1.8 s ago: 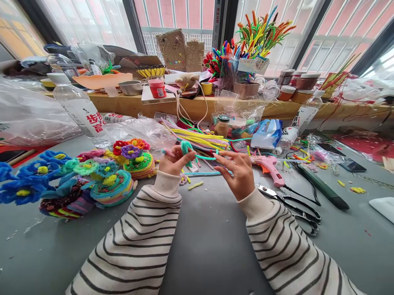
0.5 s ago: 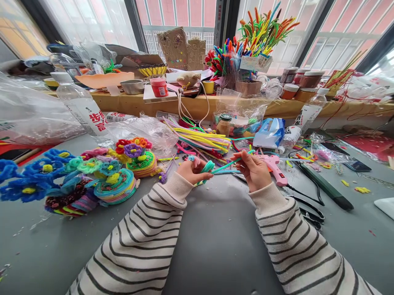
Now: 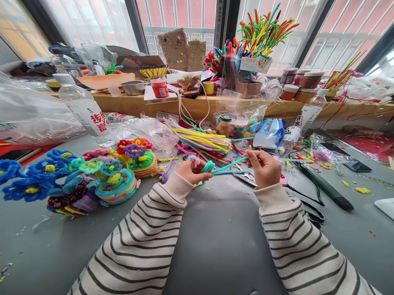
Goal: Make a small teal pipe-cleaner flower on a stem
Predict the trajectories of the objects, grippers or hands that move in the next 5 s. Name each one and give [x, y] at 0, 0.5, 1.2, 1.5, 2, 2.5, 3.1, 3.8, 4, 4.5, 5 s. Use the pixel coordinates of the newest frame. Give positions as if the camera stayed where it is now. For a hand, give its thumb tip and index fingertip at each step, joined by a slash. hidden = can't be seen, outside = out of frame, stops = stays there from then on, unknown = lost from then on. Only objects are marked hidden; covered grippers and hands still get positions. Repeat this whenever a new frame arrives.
teal pipe cleaner: [211, 167] [204, 157] [206, 163] [205, 161] [204, 159] [213, 166] [215, 172] [217, 173] [217, 173] [220, 168] [214, 175]
left hand: [216, 177]/[209, 172] [209, 165]/[203, 161] [214, 172]/[209, 167] [211, 162]/[207, 165] [208, 159]/[206, 160] [217, 171]/[217, 173] [221, 178]/[221, 184] [221, 182]/[223, 181] [221, 182]/[224, 181] [211, 164]/[212, 167] [217, 165]/[222, 169]

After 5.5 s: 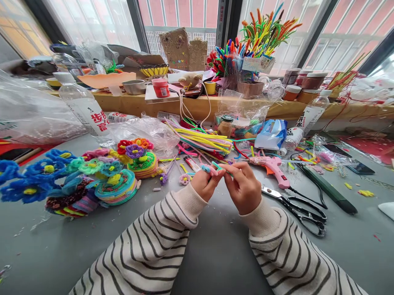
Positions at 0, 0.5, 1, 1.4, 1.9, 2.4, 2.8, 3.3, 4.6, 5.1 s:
teal pipe cleaner: [217, 168] [217, 167] [218, 167] [218, 167] [216, 167] [214, 164] [221, 173] stops
left hand: [226, 172]/[222, 183] [219, 173]/[220, 173] [219, 173]/[219, 176] [220, 174]/[224, 173] [218, 173]/[221, 169] [214, 171]/[216, 173] [216, 174]/[220, 173] [215, 174]/[218, 175] [220, 169]/[220, 181] [220, 168]/[220, 180]
right hand: [227, 174]/[221, 165] [224, 176]/[224, 176] [226, 176]/[226, 175] [226, 177]/[222, 173] [223, 178]/[219, 173] [223, 180]/[211, 167] [223, 177]/[215, 164] [223, 174]/[221, 168] [227, 172]/[225, 171] [231, 167]/[224, 167]

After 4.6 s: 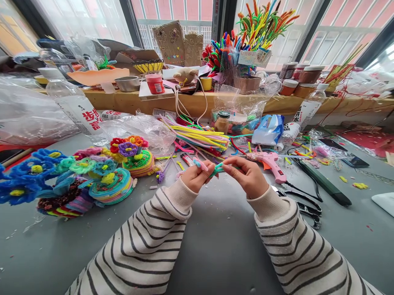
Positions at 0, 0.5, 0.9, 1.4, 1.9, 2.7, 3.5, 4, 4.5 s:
teal pipe cleaner: [217, 169] [219, 170] [221, 176] [221, 179] [219, 191] [214, 185] [216, 181] [219, 171] [219, 171]
left hand: [216, 166]/[216, 178] [216, 165]/[216, 177] [220, 172]/[221, 184] [219, 178]/[220, 189] [222, 188]/[224, 198] [219, 180]/[213, 193] [219, 175]/[214, 190] [219, 173]/[219, 176] [222, 175]/[222, 173]
right hand: [223, 168]/[221, 167] [227, 163]/[221, 164] [226, 166]/[229, 178] [224, 171]/[225, 184] [221, 191]/[224, 197] [217, 185]/[217, 187] [220, 188]/[218, 186] [225, 173]/[227, 162] [225, 168]/[224, 169]

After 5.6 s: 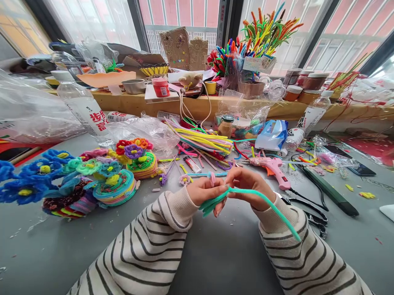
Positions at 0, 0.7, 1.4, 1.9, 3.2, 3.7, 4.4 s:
teal pipe cleaner: [223, 195] [222, 191] [219, 186] [224, 175] [226, 185] [227, 189] [224, 175]
left hand: [230, 188]/[225, 197] [229, 183]/[227, 194] [226, 174]/[226, 191] [220, 181]/[224, 177] [230, 189]/[230, 196] [228, 191]/[228, 200] [227, 179]/[227, 180]
right hand: [227, 196]/[228, 185] [228, 188]/[226, 182] [228, 180]/[226, 178] [225, 179]/[223, 177] [231, 188]/[229, 186] [231, 185]/[229, 184] [229, 174]/[229, 176]

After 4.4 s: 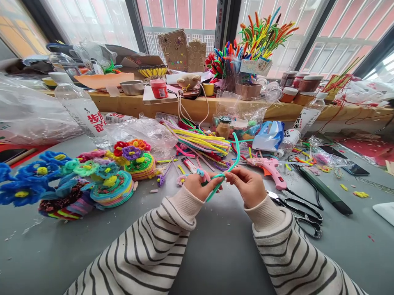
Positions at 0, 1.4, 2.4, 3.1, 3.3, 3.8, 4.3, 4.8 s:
left hand: [224, 179]/[224, 181] [224, 184]/[224, 172] [224, 175]/[225, 186] [223, 176]/[226, 188] [222, 174]/[226, 183] [222, 174]/[226, 184] [225, 177]/[225, 189] [225, 178]/[225, 188]
right hand: [226, 174]/[226, 177] [225, 174]/[227, 179] [225, 175]/[226, 177] [228, 175]/[230, 179] [230, 172]/[228, 172] [225, 175]/[225, 175] [235, 168]/[231, 171] [236, 167]/[236, 169]

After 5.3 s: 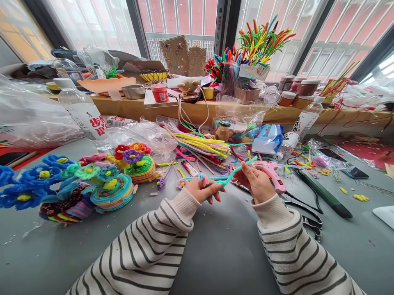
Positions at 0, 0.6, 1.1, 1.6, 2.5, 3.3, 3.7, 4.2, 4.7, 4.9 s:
teal pipe cleaner: [224, 182] [225, 181] [223, 177] [223, 178] [220, 178] [220, 179] [219, 178] [221, 180] [224, 174] [223, 174]
left hand: [225, 185]/[224, 193] [223, 186]/[223, 188] [222, 183]/[217, 183] [222, 185]/[217, 182] [223, 184]/[218, 183] [226, 190]/[223, 189] [227, 187]/[226, 190] [227, 185]/[222, 196] [222, 176]/[216, 187] [220, 178]/[213, 189]
right hand: [242, 165]/[237, 174] [246, 164]/[240, 171] [223, 177]/[224, 183] [222, 181]/[222, 184] [220, 180]/[218, 182] [222, 177]/[220, 178] [220, 177]/[221, 180] [225, 173]/[221, 176] [232, 169]/[229, 170] [231, 170]/[228, 168]

